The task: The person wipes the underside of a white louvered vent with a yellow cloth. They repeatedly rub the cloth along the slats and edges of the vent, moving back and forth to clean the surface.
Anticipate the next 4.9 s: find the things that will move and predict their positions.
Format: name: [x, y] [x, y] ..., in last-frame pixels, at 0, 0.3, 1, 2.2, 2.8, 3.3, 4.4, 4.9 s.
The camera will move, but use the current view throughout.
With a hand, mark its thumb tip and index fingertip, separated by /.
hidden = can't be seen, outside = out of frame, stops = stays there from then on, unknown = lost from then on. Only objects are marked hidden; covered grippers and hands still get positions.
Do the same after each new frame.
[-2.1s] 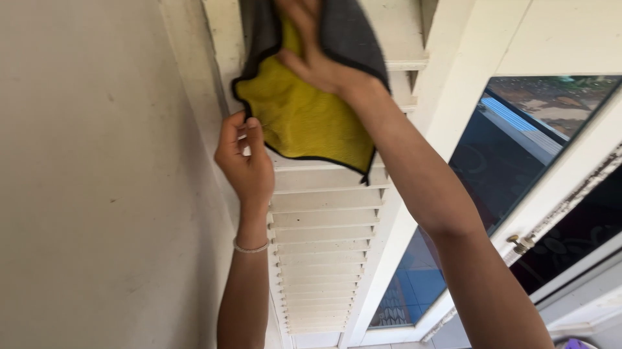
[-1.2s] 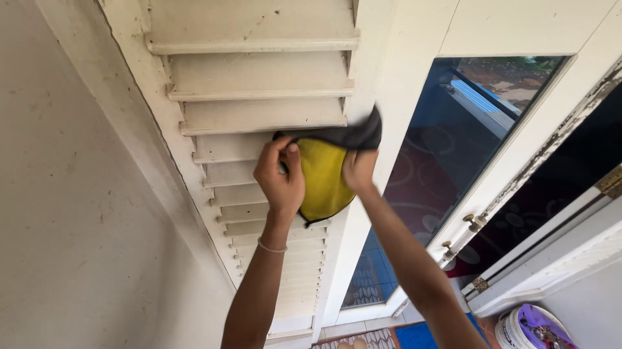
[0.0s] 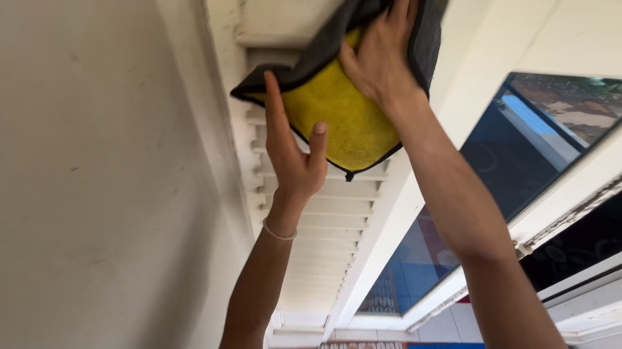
yellow and gray cleaning cloth: [345, 92] [271, 85] [297, 101] [280, 123] [283, 131] [278, 139] [270, 136] [277, 135]
left hand: [319, 125]/[270, 81] [275, 140]/[222, 99] [275, 152]/[225, 110] [280, 170]/[235, 132] [270, 185]/[223, 148] [266, 190]/[222, 153] [277, 196]/[233, 160] [268, 203]/[223, 167]
right hand: [335, 27]/[383, 33] [238, 34]/[270, 42] [287, 46]/outside [273, 94]/[271, 72] [269, 93]/[280, 46] [275, 107]/[248, 81] [256, 105]/[245, 62] [284, 100]/[272, 52]

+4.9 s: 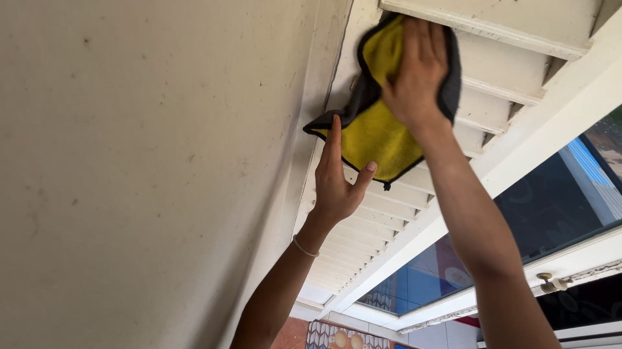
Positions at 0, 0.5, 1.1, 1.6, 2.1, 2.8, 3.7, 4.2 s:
yellow and gray cleaning cloth: [391, 102] [384, 107] [378, 103] [400, 109] [397, 88] [426, 138] [383, 133] [411, 151]
left hand: [373, 163]/[335, 120] [376, 165]/[340, 123] [368, 163]/[332, 123] [378, 164]/[343, 122] [386, 151]/[353, 110] [402, 173]/[367, 133] [383, 177]/[348, 140] [385, 177]/[354, 141]
right hand: [397, 71]/[409, 19] [385, 63]/[380, 45] [376, 66]/[372, 38] [422, 81]/[414, 61] [376, 62]/[404, 15] [443, 123]/[454, 93] [376, 108]/[366, 100] [397, 127]/[439, 130]

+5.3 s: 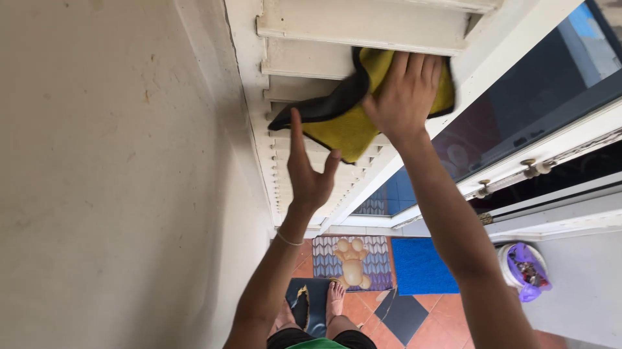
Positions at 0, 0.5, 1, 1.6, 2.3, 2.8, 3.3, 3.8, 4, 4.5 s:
yellow and gray cleaning cloth: [367, 102] [318, 91] [329, 132] [359, 118] [346, 120] [356, 120] [313, 110] [297, 144] [338, 141] [290, 136]
left hand: [336, 151]/[293, 112] [324, 147]/[282, 111] [331, 169]/[287, 134] [352, 168]/[316, 132] [324, 172]/[286, 138] [326, 181]/[292, 147] [312, 164]/[274, 136] [307, 184]/[268, 156] [327, 185]/[293, 153] [301, 178]/[266, 152]
right hand: [359, 73]/[398, 46] [300, 86]/[311, 54] [350, 117]/[330, 100] [363, 110]/[381, 69] [334, 80]/[355, 67] [363, 108]/[365, 78] [289, 108]/[299, 90] [313, 133]/[293, 122] [334, 133]/[361, 108] [267, 126]/[288, 113]

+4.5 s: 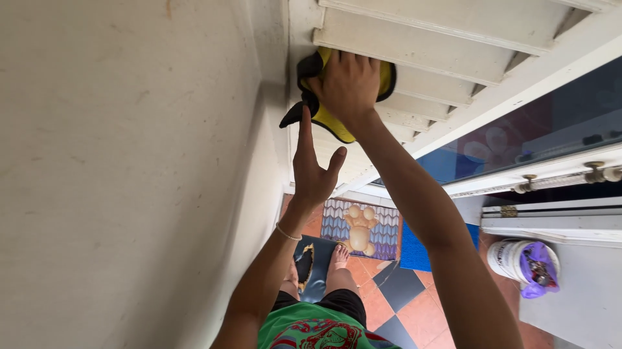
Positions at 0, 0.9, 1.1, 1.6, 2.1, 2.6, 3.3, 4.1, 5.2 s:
yellow and gray cleaning cloth: [335, 92] [329, 97] [341, 113] [393, 117] [357, 102] [331, 139] [408, 140] [412, 135] [420, 140]
left hand: [343, 146]/[305, 107] [329, 154]/[285, 116] [330, 152]/[292, 117] [371, 156]/[344, 113] [351, 150]/[323, 112] [328, 163]/[297, 131] [441, 145]/[440, 100] [475, 141]/[445, 106] [481, 136]/[440, 114]
right hand: [309, 75]/[336, 63] [317, 76]/[332, 46] [352, 120]/[357, 89] [384, 112]/[421, 90] [323, 95]/[341, 90] [336, 137]/[332, 128] [408, 170]/[410, 173] [424, 157]/[421, 162] [432, 167]/[428, 167]

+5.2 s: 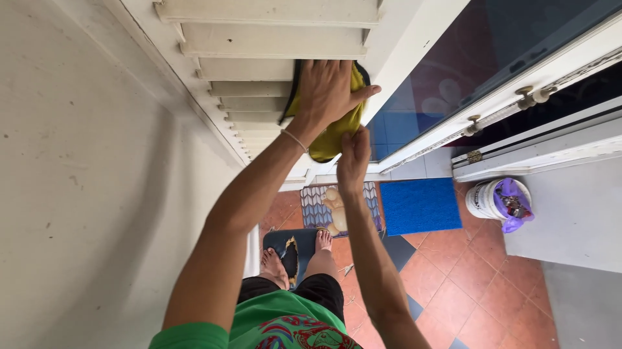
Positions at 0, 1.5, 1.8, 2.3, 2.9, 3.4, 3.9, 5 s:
yellow and gray cleaning cloth: [328, 109] [312, 112] [321, 93] [351, 72] [328, 35] outside outside outside
left hand: [383, 90]/[341, 77] [326, 81]/[337, 56] [331, 53]/[333, 12] [393, 25]/outside outside outside outside outside
right hand: [348, 133]/[345, 135] [345, 134]/[336, 133] [355, 118]/[342, 113] [380, 109]/[371, 99] [384, 96]/[372, 89] [413, 64]/[405, 48] [381, 58]/[370, 50] [397, 45]/[386, 35]

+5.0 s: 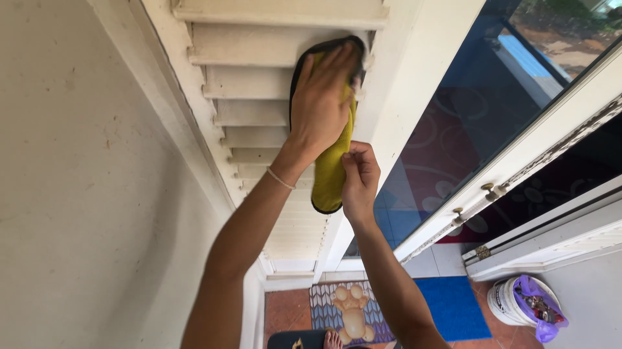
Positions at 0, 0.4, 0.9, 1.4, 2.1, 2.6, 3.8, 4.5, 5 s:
yellow and gray cleaning cloth: [328, 121] [329, 87] [331, 79] [343, 74] [344, 70] [344, 67] [355, 38] [348, 24] [344, 14]
left hand: [351, 86]/[355, 53] [388, 32]/outside [404, 18]/outside [415, 10]/outside [418, 32]/outside [421, 5]/outside unknown
right hand: [349, 155]/[342, 150] [351, 141]/[348, 133] [354, 137]/[354, 125] [359, 136]/[362, 122] [359, 140]/[364, 128] [357, 135]/[363, 129] [368, 105]/[369, 104] [348, 108]/[350, 108] [335, 102]/[335, 101]

